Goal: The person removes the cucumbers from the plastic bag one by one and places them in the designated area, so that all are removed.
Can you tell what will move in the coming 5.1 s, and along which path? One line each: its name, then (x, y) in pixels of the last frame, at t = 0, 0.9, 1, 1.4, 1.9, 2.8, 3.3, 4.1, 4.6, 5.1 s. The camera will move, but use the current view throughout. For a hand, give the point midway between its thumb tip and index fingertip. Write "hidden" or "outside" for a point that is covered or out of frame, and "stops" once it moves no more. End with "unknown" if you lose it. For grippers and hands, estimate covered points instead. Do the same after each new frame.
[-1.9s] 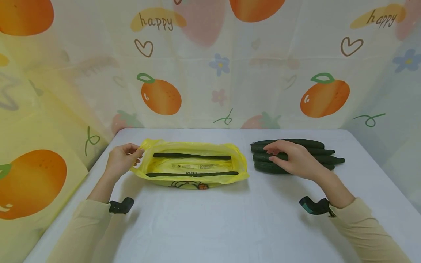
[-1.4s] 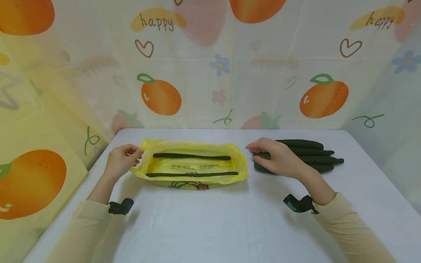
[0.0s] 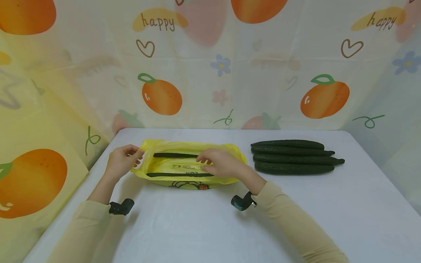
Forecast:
dark green cucumber: (192, 175) (192, 175) (192, 175) (192, 178) (192, 178) (192, 173) (191, 169) (181, 167) (179, 168) (193, 165)
right hand: (196, 164) (190, 175) (190, 176) (188, 178) (188, 178) (189, 172) (190, 169) (181, 167) (180, 167) (195, 165)

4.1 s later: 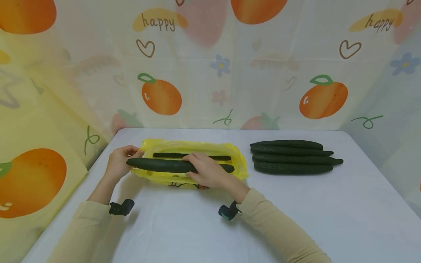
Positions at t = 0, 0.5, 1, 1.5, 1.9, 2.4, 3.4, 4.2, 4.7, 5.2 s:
dark green cucumber: (180, 167) (179, 167) (193, 164) (208, 163) (230, 158) (258, 152) (297, 161) (307, 172) (307, 179) (307, 181)
right hand: (181, 167) (180, 167) (194, 165) (210, 163) (230, 159) (257, 154) (293, 163) (301, 174) (300, 179) (300, 181)

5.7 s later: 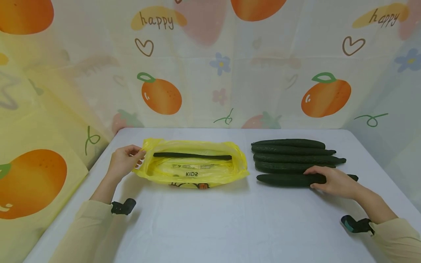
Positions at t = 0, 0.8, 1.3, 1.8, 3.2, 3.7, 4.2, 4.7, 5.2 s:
right hand: (303, 180) (302, 178) (306, 178) (301, 173) (253, 158) (230, 152) (210, 152) (195, 153) (191, 154)

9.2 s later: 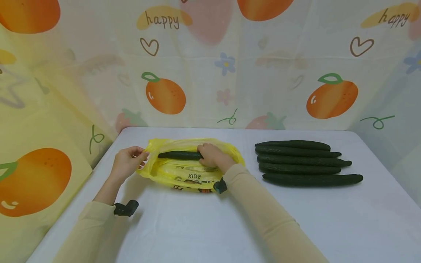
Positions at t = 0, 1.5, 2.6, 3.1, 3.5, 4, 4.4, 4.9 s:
dark green cucumber: (197, 156) (197, 154) (183, 148) (174, 146) (175, 145) (197, 152) (218, 158) (244, 161)
right hand: (194, 155) (191, 154) (176, 148) (170, 147) (173, 147) (194, 153) (212, 159) (237, 162)

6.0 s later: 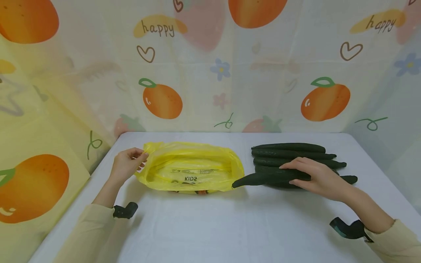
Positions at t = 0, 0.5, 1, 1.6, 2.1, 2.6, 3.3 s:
dark green cucumber: (289, 176) (305, 183) (310, 189) (312, 191) stops
right hand: (282, 175) (297, 184) (299, 189) (304, 191) stops

